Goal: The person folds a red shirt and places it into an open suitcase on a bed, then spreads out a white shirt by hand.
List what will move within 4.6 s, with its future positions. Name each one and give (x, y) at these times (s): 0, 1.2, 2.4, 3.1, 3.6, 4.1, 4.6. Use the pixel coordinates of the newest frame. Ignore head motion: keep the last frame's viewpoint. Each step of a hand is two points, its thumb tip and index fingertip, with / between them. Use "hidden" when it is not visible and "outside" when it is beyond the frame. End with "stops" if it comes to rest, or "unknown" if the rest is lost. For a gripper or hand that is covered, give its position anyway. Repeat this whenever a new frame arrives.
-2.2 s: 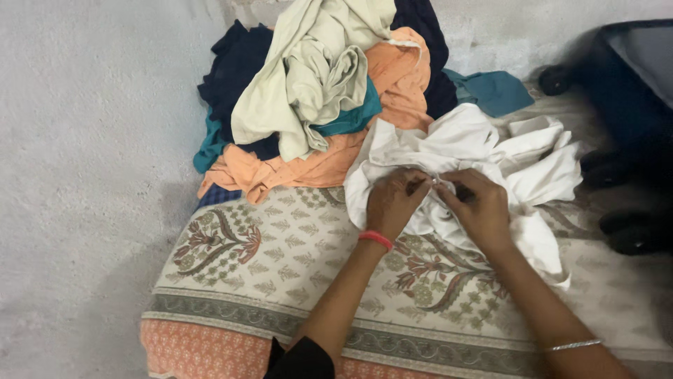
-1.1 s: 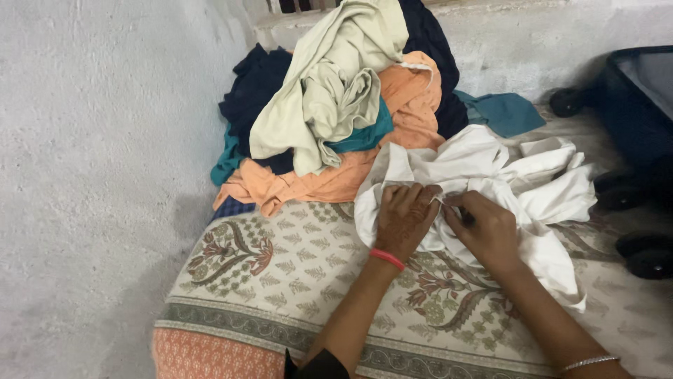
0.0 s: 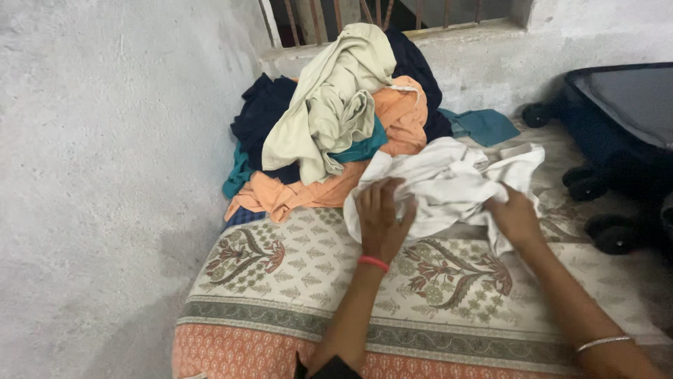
left hand: (414, 206)/(402, 183) (437, 187)/(430, 185) (490, 188)/(479, 185) (470, 193)/(467, 193) (466, 193)/(455, 182) (465, 193)/(454, 175) (471, 199)/(479, 176)
right hand: (484, 202)/(497, 186) (497, 173)/(498, 170) (491, 166)/(497, 164) (480, 195)/(483, 188) (472, 201)/(476, 189) (472, 198)/(478, 191) (480, 197)/(487, 194)

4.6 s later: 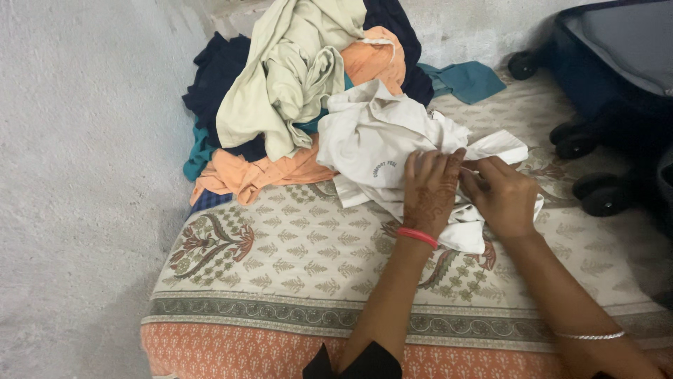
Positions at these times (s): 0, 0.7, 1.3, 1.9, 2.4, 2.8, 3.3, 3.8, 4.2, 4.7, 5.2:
white shirt: (412, 160) (409, 160) (402, 163) (408, 165) (405, 161) (400, 165) (406, 164) (408, 161) (407, 163) (403, 153) (402, 143)
left hand: (452, 174)/(460, 148) (428, 160)/(435, 154) (381, 141)/(376, 133) (423, 177)/(420, 174) (424, 190)/(417, 186) (438, 174)/(438, 159) (415, 192)/(416, 184) (416, 183)/(411, 183) (422, 169)/(413, 151) (456, 164)/(446, 127) (442, 140)/(427, 107)
right hand: (462, 171)/(470, 168) (459, 173)/(465, 169) (443, 186)/(446, 181) (475, 169)/(464, 166) (476, 166)/(480, 159) (479, 159)/(482, 158) (450, 174)/(460, 169) (451, 185)/(460, 174) (475, 158)/(473, 157) (452, 181)/(456, 146) (465, 164)/(470, 159)

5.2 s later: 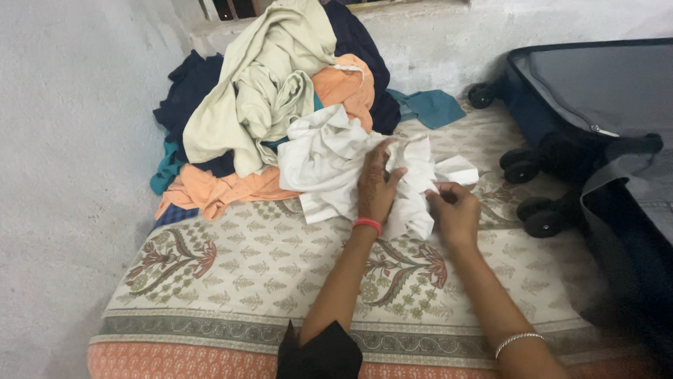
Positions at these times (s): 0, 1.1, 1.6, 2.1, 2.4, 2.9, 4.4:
white shirt: (368, 171) (369, 189) (371, 189) stops
left hand: (405, 170)/(390, 139) (410, 199)/(409, 188) (410, 196)/(400, 182) (408, 199)/(396, 184) (404, 201)/(394, 182) (413, 209)/(415, 187) (405, 204)/(410, 196)
right hand: (427, 192)/(432, 187) (420, 199)/(422, 190) (420, 198)/(422, 189) (415, 206)/(416, 194) (414, 208)/(417, 200) (418, 205)/(421, 202) (431, 206)/(434, 192)

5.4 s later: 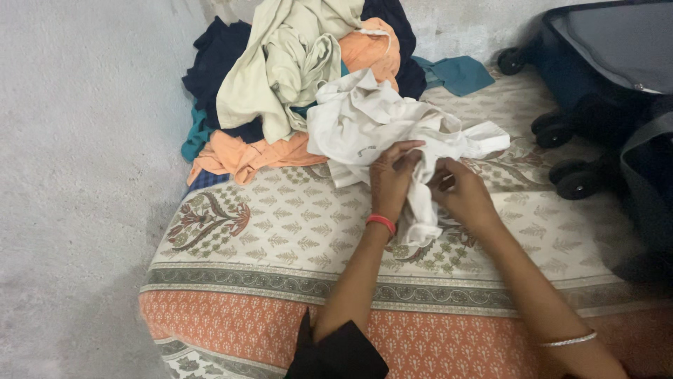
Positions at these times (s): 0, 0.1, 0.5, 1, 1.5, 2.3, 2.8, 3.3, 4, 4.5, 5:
white shirt: (395, 145) (395, 147) (417, 155) (409, 168) (401, 194) (459, 47) (388, 156) (381, 162) (372, 145) (385, 165) (391, 171)
left hand: (417, 153)/(420, 142) (422, 153)/(424, 141) (448, 146)/(451, 127) (405, 156)/(396, 117) (357, 213)/(356, 159) (373, 42)/(360, 39) (207, 170)/(221, 161) (345, 180)/(324, 158) (355, 146)/(347, 136) (365, 238)/(357, 207) (340, 242)/(332, 220)
right hand: (431, 188)/(433, 168) (449, 174)/(450, 164) (508, 155)/(516, 144) (452, 183)/(462, 142) (442, 221)/(434, 146) (539, 78)/(553, 13) (592, 109)/(604, 98) (445, 164)/(448, 165) (446, 190)/(434, 134) (576, 199)/(558, 188) (491, 193)/(495, 192)

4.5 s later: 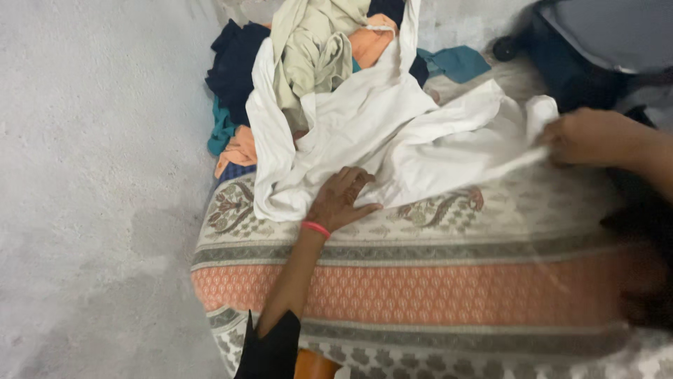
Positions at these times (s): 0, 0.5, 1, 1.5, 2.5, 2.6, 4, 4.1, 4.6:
white shirt: (391, 142) (397, 147) (395, 149) (390, 142) (406, 193) (405, 192) (409, 179) (410, 177) (405, 174)
left hand: (378, 205)/(370, 179) (357, 210)/(348, 192) (355, 215)/(347, 198) (313, 198)/(325, 189) (368, 84)/(356, 69) (364, 83)/(355, 70) (361, 81)/(361, 68) (363, 81)/(364, 68) (442, 132)/(434, 120)
right hand: (557, 160)/(543, 153) (485, 162)/(489, 161) (453, 145)/(460, 135) (541, 184)/(518, 164) (488, 103)/(489, 103) (490, 104)/(490, 104) (486, 94)/(493, 81) (487, 94)/(494, 82) (497, 116)/(514, 110)

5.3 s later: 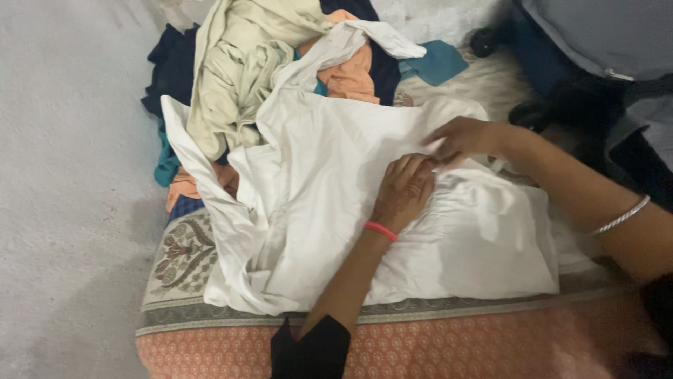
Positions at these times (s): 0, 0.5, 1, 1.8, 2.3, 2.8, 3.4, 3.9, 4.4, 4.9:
white shirt: (363, 205) (361, 201) (365, 198) (363, 198) (355, 207) (352, 207) (349, 212) (359, 203) stops
left hand: (430, 177)/(435, 164) (483, 195)/(506, 185) (450, 211)/(465, 200) (473, 163)/(479, 154) (502, 157)/(496, 150) (480, 131)/(491, 122) (469, 85)/(469, 85) (452, 134)/(438, 112) (483, 168)/(477, 160) (484, 160)/(478, 158)
right hand: (443, 152)/(431, 142) (509, 176)/(520, 173) (474, 184)/(495, 200) (526, 222)/(527, 213) (540, 116)/(543, 117) (518, 160)/(514, 146) (522, 167)/(517, 165) (502, 212)/(511, 202) (497, 216)/(509, 210) (515, 167)/(518, 151)

